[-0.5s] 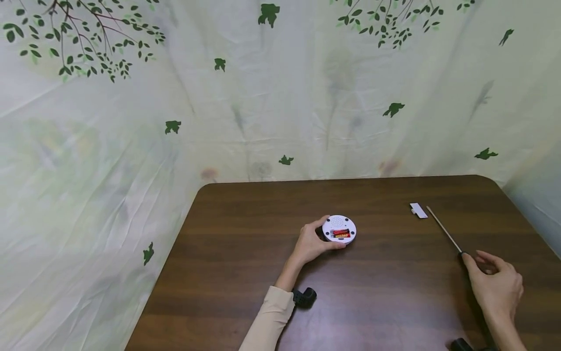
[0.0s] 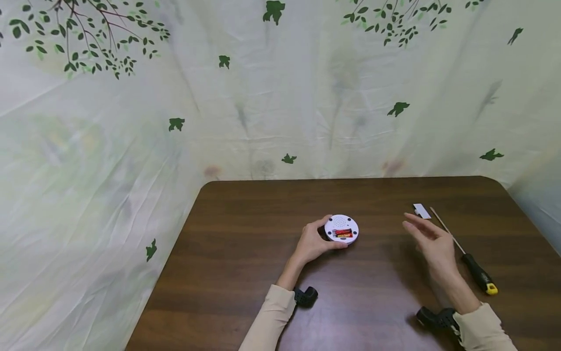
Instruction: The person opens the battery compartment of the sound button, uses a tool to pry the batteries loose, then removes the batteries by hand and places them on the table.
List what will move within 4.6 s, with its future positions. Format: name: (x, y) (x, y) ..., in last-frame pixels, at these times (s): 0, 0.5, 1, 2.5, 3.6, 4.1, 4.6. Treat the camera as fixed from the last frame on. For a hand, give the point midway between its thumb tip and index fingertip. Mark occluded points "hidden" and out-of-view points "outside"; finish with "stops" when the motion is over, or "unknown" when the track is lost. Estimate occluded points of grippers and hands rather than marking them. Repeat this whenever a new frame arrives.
red battery: (344, 231) (344, 231) (341, 232) (470, 190) hidden (495, 205) hidden
right hand: (396, 220) (342, 227) (341, 231) (467, 192) unknown

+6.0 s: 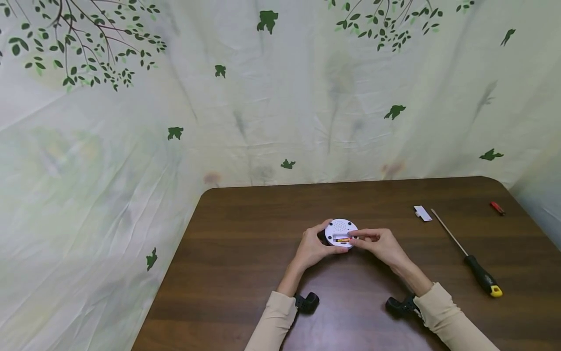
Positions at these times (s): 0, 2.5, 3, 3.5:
red and gold battery: (344, 240) hidden hidden (484, 209)

